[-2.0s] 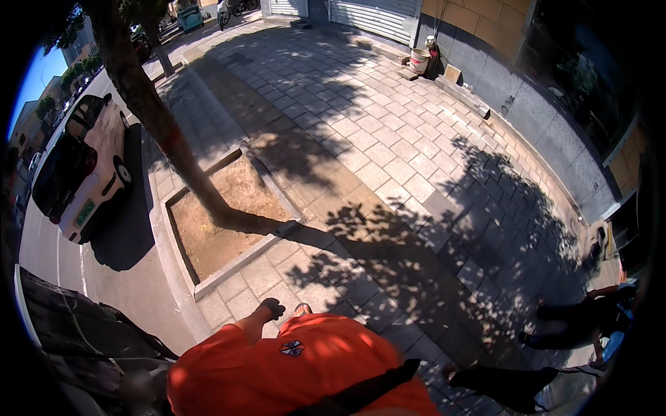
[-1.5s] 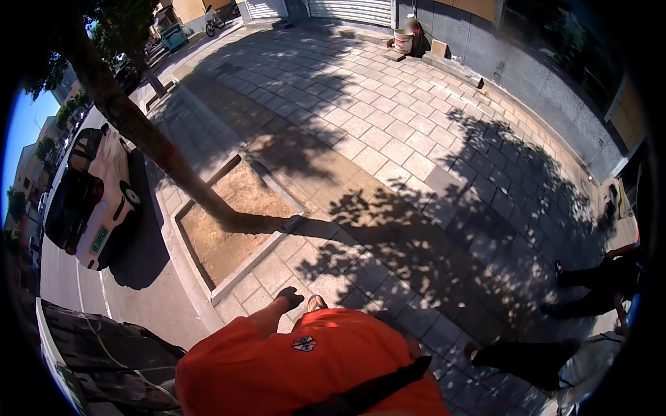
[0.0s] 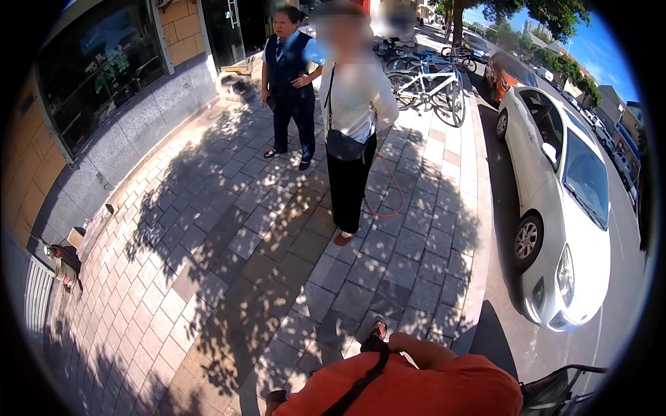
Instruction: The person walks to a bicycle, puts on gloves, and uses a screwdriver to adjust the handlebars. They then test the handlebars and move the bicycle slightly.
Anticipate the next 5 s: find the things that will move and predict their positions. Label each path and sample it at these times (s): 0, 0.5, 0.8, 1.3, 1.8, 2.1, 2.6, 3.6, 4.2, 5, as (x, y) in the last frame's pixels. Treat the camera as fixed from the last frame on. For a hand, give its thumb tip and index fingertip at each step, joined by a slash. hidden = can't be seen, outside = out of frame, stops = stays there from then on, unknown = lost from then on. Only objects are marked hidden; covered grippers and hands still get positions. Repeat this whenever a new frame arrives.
tire inflator gauge with orange hose: hidden (362, 190) (362, 190) (362, 190) (362, 190) (362, 190) (362, 190) (359, 197) (379, 130) (363, 85)
small silver wrench: hidden (409, 305) (429, 287) (447, 240) (459, 203) (458, 192) (451, 174) hidden (453, 159) (437, 138)
left hand: (285, 376)/(281, 371) (305, 343)/(300, 337) (328, 311)/(321, 310) (381, 210)/(374, 211) (381, 196)/(378, 200) (387, 204)/(377, 209) (388, 187)/(380, 193) (373, 203)/(373, 209) (387, 140)/(382, 144) (366, 95)/(363, 98)
right hand: (387, 341)/(391, 331) (413, 311)/(416, 313) (431, 288)/(431, 291) (447, 257)/(450, 265) (459, 202)/(463, 208) (457, 191)/(461, 196) (451, 172)/(455, 178) (464, 169)/(465, 167) (451, 158)/(454, 162) (436, 139)/(440, 142)

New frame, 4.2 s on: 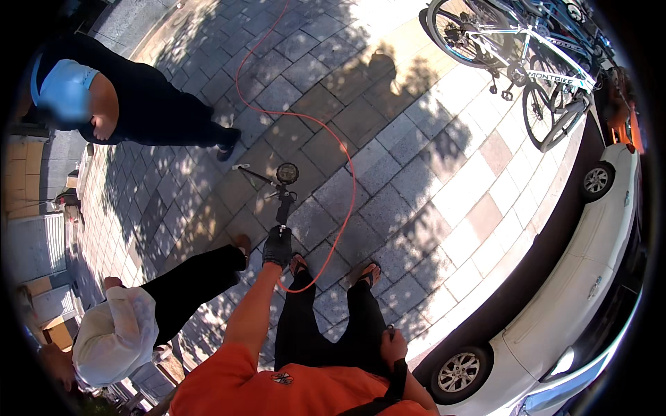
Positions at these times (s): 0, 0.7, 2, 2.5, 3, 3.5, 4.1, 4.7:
tire inflator gauge with orange hose: (284, 191) (295, 37) outside outside outside stops
small silver wrench: (391, 330) (450, 212) outside outside hidden hidden outside outside
left hand: (286, 229)/(280, 228) (283, 79)/(280, 81) outside outside outside outside outside outside
right hand: (386, 330)/(389, 332) (442, 223)/(447, 229) outside outside outside outside outside outside

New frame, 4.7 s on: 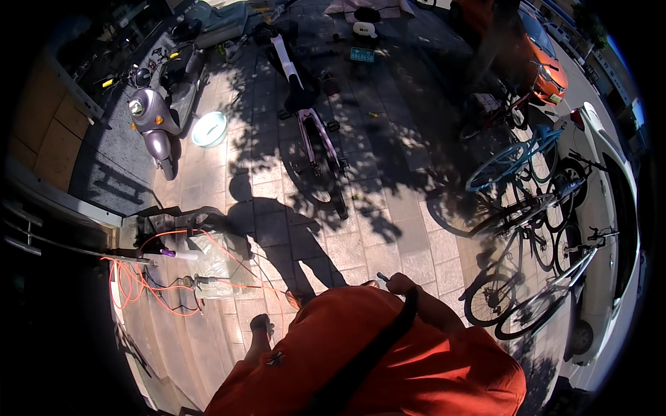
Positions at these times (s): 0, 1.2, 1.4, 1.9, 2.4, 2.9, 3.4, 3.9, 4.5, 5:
small silver wrench: (382, 277) hidden hidden (413, 142) (396, 95) (375, 97) stops
left hand: (267, 316)/(266, 318) (365, 168)/(363, 172) (358, 174)/(357, 176) (384, 171)/(386, 172) (371, 124)/(367, 131) (439, 157)/(440, 161) (437, 134)/(438, 137) (437, 144)/(436, 148) (442, 144)/(442, 148) (447, 151)/(447, 154)
right hand: (389, 285)/(392, 288) (459, 204)/(461, 213) (460, 179)/(463, 182) (428, 110)/(433, 114) (405, 71)/(410, 74) outside outside outside outside outside

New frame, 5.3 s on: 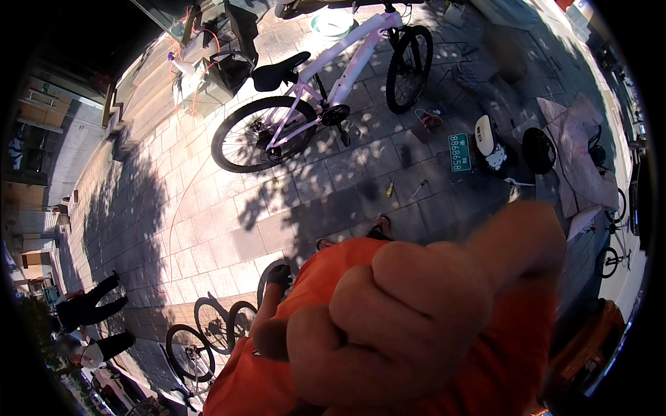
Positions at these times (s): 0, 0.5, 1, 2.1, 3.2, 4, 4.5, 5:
left hand: (287, 269)/(288, 271) (289, 259)/(290, 264) (302, 230)/(301, 232) (297, 186)/(294, 188) (204, 274)/(203, 274) (157, 160)/(159, 163) (203, 66)/(203, 72) (222, 57)/(223, 60)
right hand: (305, 338)/(312, 316) (404, 233)/(409, 234) (418, 248)/(420, 254) (413, 176)/(417, 181) (239, 193)/(246, 194) (205, 153)/(211, 158) (229, 128)/(232, 136) (222, 107)/(224, 114)

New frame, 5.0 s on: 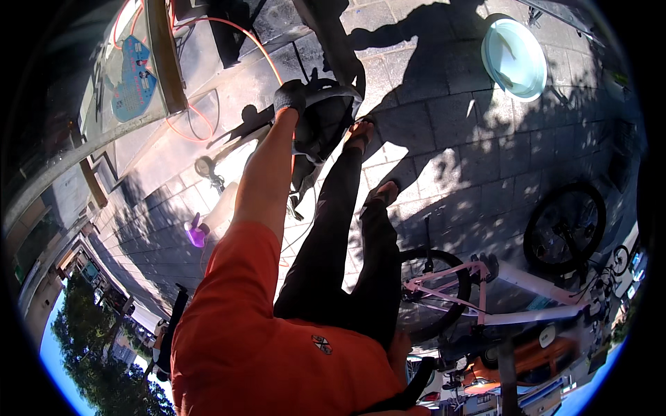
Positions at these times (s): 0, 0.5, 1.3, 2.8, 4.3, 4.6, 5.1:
left hand: (302, 87)/(301, 87) (304, 93)/(299, 98) (308, 83)/(299, 86) (603, 257)/(600, 251) (639, 179)/(636, 178) (634, 187)/(631, 185) (629, 232)/(625, 229)
right hand: (395, 331)/(396, 331) (405, 332)/(403, 336) (404, 335)/(404, 337) (618, 291)/(620, 283) (624, 212)/(620, 208) (627, 219)/(624, 214) (625, 235)/(625, 226)

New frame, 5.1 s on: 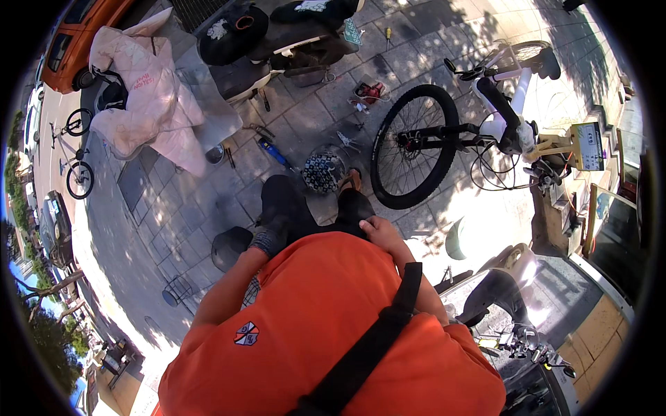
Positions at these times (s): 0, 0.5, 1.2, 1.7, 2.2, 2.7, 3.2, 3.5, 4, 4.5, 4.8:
yellow-handled screwdriver: (388, 35) (388, 35) (388, 35) (388, 35) (388, 35) (390, 37) (405, 48) (372, 83) (344, 106) (320, 117) (322, 107)
left hand: (286, 230)/(287, 223) (276, 164)/(282, 162) (326, 87)/(331, 78) (395, 55)/(399, 58) (384, 48)/(383, 49) (387, 52)/(381, 53) (391, 59)/(389, 59) (354, 95)/(357, 93) (319, 92)/(336, 98) (315, 91)/(337, 96) (320, 101)/(329, 103)
right hand: (363, 223)/(367, 228) (349, 160)/(351, 167) (331, 68)/(336, 63) (390, 127)/(392, 129) (402, 140)/(398, 145) (395, 144)/(398, 150) (389, 137)/(388, 137) (387, 115)/(396, 104) (349, 109)/(352, 106) (334, 118)/(334, 110) (331, 112)/(333, 106)

